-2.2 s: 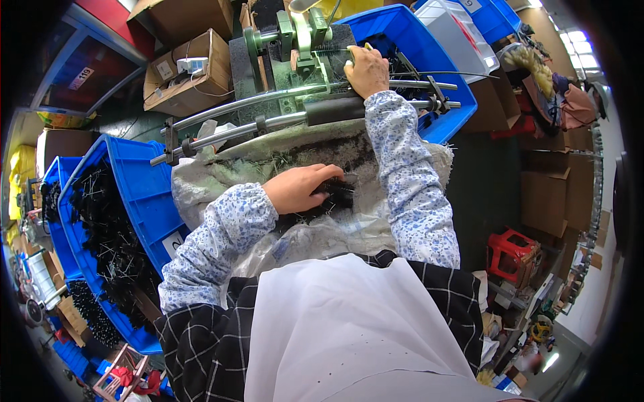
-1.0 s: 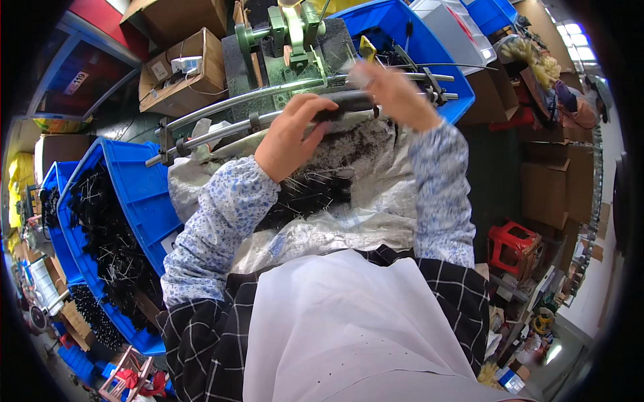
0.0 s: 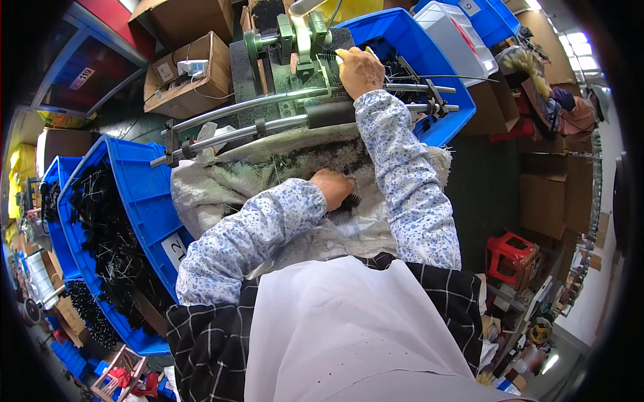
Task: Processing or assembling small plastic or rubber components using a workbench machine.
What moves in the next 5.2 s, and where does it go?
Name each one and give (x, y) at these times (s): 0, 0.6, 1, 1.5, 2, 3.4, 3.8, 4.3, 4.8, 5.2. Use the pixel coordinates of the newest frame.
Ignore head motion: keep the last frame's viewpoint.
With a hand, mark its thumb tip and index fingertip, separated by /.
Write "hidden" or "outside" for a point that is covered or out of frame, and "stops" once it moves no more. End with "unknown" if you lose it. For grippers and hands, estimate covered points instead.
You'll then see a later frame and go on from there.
sliding carriage with black sleeve: (334, 113) (331, 114) (294, 120) (348, 114) (348, 114) (318, 116) (328, 112) (347, 111) stops
black wire-stem brush: (329, 54) (332, 54) (301, 56) (338, 51) hidden hidden hidden hidden hidden hidden
black wire-stem brush: hidden (326, 172) (324, 171) (308, 149) (330, 134) (316, 55) (325, 53) hidden hidden hidden
black wire-stem brush: hidden hidden hidden hidden hidden (331, 186) (317, 175) (322, 152) (346, 63) (333, 56)
left hand: (334, 199)/(340, 188) (318, 189)/(337, 162) (327, 199)/(341, 166) (312, 160)/(318, 154) (332, 151)/(331, 129) (316, 204)/(338, 182) (328, 188)/(330, 179) (324, 162)/(329, 148) (317, 175)/(319, 152) (309, 199)/(315, 185)
right hand: (342, 60)/(337, 52) (341, 64)/(349, 48) (317, 64)/(321, 61) (356, 53)/(355, 48) (349, 118)/(342, 107) (329, 66)/(332, 54) (340, 65)/(342, 52) (402, 46)/(401, 36) (353, 73)/(351, 63) (346, 60)/(341, 52)

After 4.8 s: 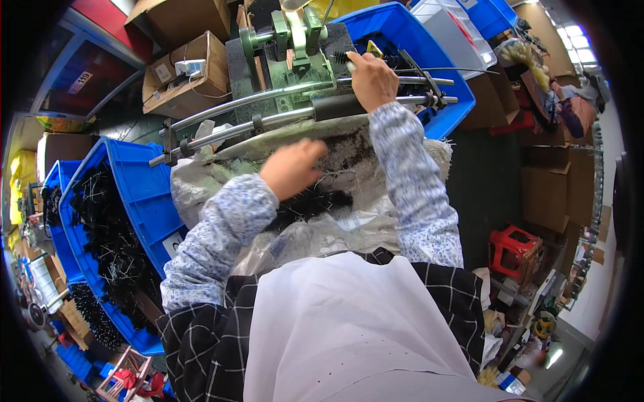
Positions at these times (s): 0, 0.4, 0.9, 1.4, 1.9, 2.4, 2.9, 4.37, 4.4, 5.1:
sliding carriage with black sleeve: (343, 106) (343, 106) (340, 105) (289, 117) (341, 105) (341, 105) (341, 105) (314, 110) (323, 109) (340, 106)
black wire-stem brush: (340, 57) (327, 52) (333, 48) (297, 54) (335, 49) hidden hidden hidden hidden hidden
black wire-stem brush: hidden hidden (304, 182) (306, 177) (294, 150) (316, 113) (323, 53) (307, 52) (314, 51) hidden
black wire-stem brush: hidden hidden hidden hidden hidden hidden hidden (289, 148) (290, 146) (314, 111)
left hand: (314, 170)/(316, 148) (308, 195)/(314, 181) (305, 192)/(308, 182) (309, 184)/(314, 174) (304, 157)/(303, 146) (312, 135)/(302, 117) (290, 180)/(295, 163) (287, 160)/(297, 138) (285, 157)/(296, 136) (308, 124)/(310, 108)
right hand: (347, 67)/(345, 58) (341, 55)/(335, 47) (345, 60)/(353, 42) (310, 61)/(313, 54) (362, 45)/(358, 41) (333, 109)/(322, 97) (338, 54)/(332, 47) (326, 61)/(328, 50) (331, 60)/(333, 50) (335, 112)/(328, 93)

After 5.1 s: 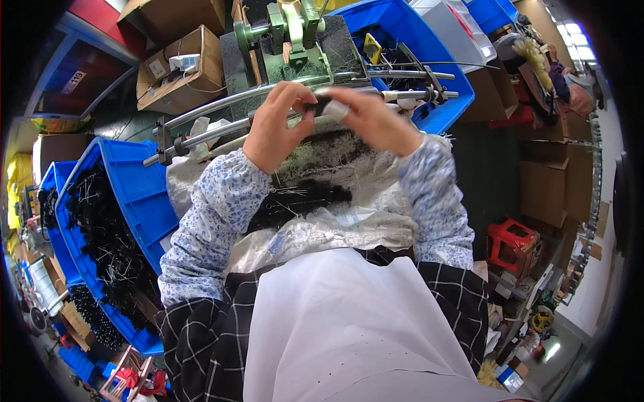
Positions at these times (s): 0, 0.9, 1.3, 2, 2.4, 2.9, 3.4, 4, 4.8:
sliding carriage with black sleeve: (347, 97) (347, 97) (347, 97) (339, 101) (306, 107) (338, 100) (338, 100) (338, 100) (326, 103)
black wire-stem brush: (315, 106) (321, 45) (324, 44) (326, 40) (302, 45) (330, 40) hidden hidden hidden
black wire-stem brush: hidden hidden hidden (312, 161) (302, 146) (297, 132) (321, 107) (325, 44) (319, 44)
left hand: (308, 118)/(310, 102) (322, 212)/(322, 194) (317, 214)/(323, 195) (314, 174)/(321, 155) (307, 161)/(310, 138) (284, 144)/(292, 124) (316, 121)/(315, 103) (313, 215)/(318, 186) (284, 180)/(293, 159)
right hand: (336, 106)/(329, 87) (337, 46)/(329, 39) (340, 46)/(334, 38) (341, 49)/(341, 36) (319, 53)/(321, 49) (350, 44)/(350, 37) (360, 74)/(359, 61) (339, 47)/(338, 46) (337, 53)/(340, 42)

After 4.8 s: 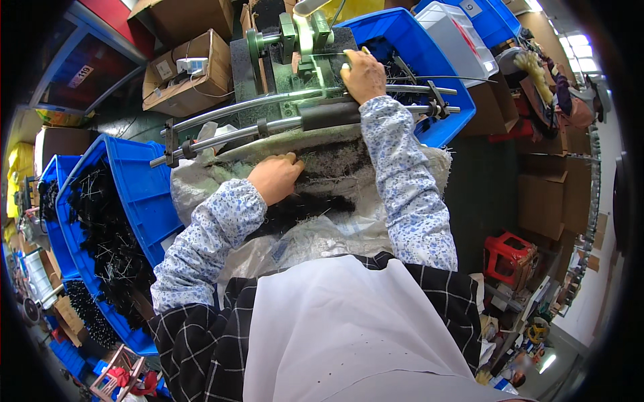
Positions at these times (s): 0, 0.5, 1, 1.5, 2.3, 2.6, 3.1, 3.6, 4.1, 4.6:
sliding carriage with black sleeve: (332, 115) (335, 114) (349, 113) (349, 113) (346, 112) (313, 117) (347, 112) stops
black wire-stem brush: hidden (288, 164) (314, 135) (340, 58) (341, 53) (312, 55) (343, 56) hidden hidden hidden
black wire-stem brush: hidden hidden hidden hidden hidden hidden (299, 158) (322, 112) (338, 56) (331, 52)
left hand: (287, 188)/(297, 167) (289, 175)/(293, 154) (308, 146)/(313, 131) (291, 194)/(301, 174) (296, 193)/(302, 185) (297, 195)/(303, 182) (300, 171)/(308, 155) (312, 131)/(316, 115) (291, 187)/(302, 166) (311, 182)/(310, 163)
right hand: (344, 65)/(347, 54) (345, 63)/(348, 57) (395, 49)/(396, 41) (353, 61)/(347, 54) (354, 66)/(360, 50) (327, 66)/(329, 61) (359, 60)/(360, 52) (357, 80)/(353, 69) (351, 60)/(347, 52) (348, 56)/(340, 48)

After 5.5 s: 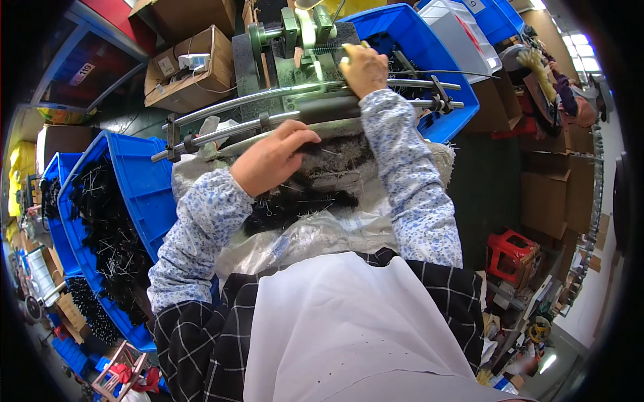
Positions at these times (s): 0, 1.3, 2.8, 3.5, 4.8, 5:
sliding carriage with black sleeve: (331, 109) (349, 106) (349, 106) (349, 106) (330, 110) (345, 107)
black wire-stem brush: (309, 148) (335, 50) (346, 48) hidden hidden hidden
black wire-stem brush: hidden hidden (307, 137) (338, 51) (325, 48) (341, 44)
left hand: (297, 160)/(315, 142) (294, 187)/(307, 170) (305, 149)/(308, 135) (311, 192)/(314, 177) (328, 198)/(321, 191) (320, 188)/(310, 180)
right hand: (343, 58)/(345, 53) (349, 54)/(344, 46) (378, 45)/(372, 40) (352, 55)/(348, 51) (341, 60)/(343, 49) (360, 46)/(360, 42)

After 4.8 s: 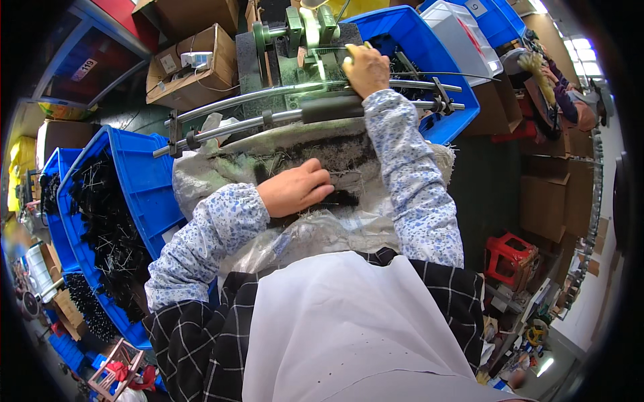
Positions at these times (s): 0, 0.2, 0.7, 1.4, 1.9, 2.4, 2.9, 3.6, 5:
sliding carriage with black sleeve: (334, 109) (349, 106) (349, 106) (349, 106) (347, 106) (301, 113) (351, 106) (351, 106) (330, 109)
black wire-stem brush: (329, 48) (345, 44) hidden hidden hidden hidden hidden hidden hidden
black wire-stem brush: hidden hidden (331, 121) (332, 49) (342, 49) (309, 51) (347, 49) hidden hidden
black wire-stem brush: hidden hidden hidden hidden (329, 177) (325, 162) (317, 129) (340, 52) (324, 50)
left hand: (330, 196)/(323, 189) (322, 186)/(312, 179) (328, 133)/(333, 117) (319, 215)/(329, 201) (325, 191)/(334, 170) (325, 178)/(337, 157) (314, 141)/(324, 127) (279, 177)/(281, 152) (294, 156)/(300, 138)
right hand: (345, 60)/(347, 49) (364, 47)/(364, 43) (365, 87)/(363, 73) (347, 52)/(341, 44) (353, 58)/(356, 42) (325, 58)/(329, 54) (377, 46)/(373, 43) (354, 55)/(348, 46) (343, 59)/(345, 54)

